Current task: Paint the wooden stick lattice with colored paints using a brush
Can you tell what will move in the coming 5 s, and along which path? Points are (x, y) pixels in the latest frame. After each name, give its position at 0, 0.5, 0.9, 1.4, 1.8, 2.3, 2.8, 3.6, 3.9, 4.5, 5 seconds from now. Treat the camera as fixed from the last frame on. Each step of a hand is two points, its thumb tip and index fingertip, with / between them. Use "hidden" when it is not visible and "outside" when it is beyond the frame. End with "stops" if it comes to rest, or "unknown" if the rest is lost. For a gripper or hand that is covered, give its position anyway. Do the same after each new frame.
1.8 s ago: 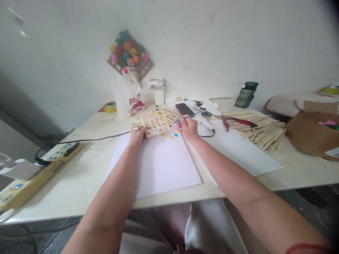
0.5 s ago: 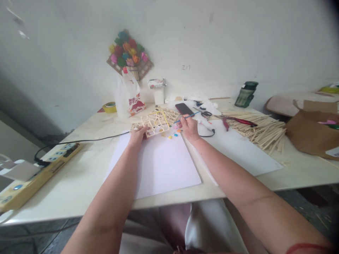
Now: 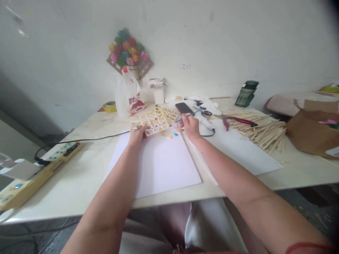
right hand: (182, 114)/(182, 119) (180, 115)/(180, 123) (176, 119)/(178, 126) (185, 113)/(184, 119) (189, 110)/(185, 117) (185, 111)/(184, 117) (184, 111)/(183, 118) (183, 111)/(183, 118) (183, 112)/(182, 118) stops

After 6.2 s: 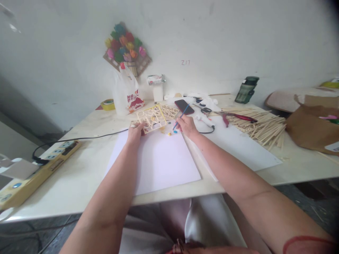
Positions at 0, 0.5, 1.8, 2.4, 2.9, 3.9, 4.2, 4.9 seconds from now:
right hand: (176, 118)/(177, 124) (176, 117)/(177, 123) (182, 108)/(182, 116) (181, 109)/(181, 116) (180, 111)/(180, 116) (176, 115)/(176, 119) stops

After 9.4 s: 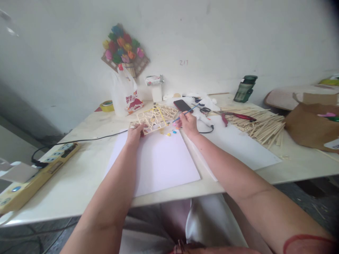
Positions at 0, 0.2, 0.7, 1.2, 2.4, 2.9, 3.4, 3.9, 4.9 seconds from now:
wooden stick lattice: (150, 121) (150, 121) (150, 120) (150, 120) (149, 120) (150, 120) (149, 119) (149, 119) (146, 114)

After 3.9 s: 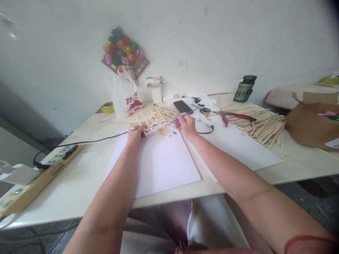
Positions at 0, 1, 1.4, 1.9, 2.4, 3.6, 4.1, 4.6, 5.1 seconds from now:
wooden stick lattice: (149, 121) (146, 115) (145, 115) (147, 116) (146, 116) (142, 118) (143, 118) (144, 118) (149, 117)
right hand: (177, 114)/(177, 119) (179, 112)/(179, 119) (177, 114)/(178, 121) (177, 116)/(177, 122) (178, 117)/(178, 122) (174, 120)/(177, 123) (174, 123)/(175, 125) (175, 120)/(177, 123) (182, 110)/(183, 116)

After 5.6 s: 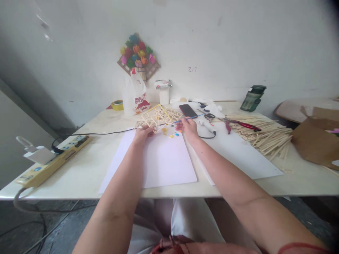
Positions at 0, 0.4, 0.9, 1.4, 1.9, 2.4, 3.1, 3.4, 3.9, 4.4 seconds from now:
blue paintbrush: (185, 119) (186, 118) (184, 119) (182, 120) (180, 122) (177, 123) (178, 123) (178, 123) (182, 120) (180, 123)
right hand: (180, 115)/(182, 120) (182, 115)/(183, 120) (179, 115)/(181, 120) (178, 118)/(178, 121) (175, 121)/(174, 124) (172, 123)/(171, 126) (173, 123)/(172, 126) (173, 124)/(171, 126) (177, 120)/(175, 123) (175, 122)/(173, 124)

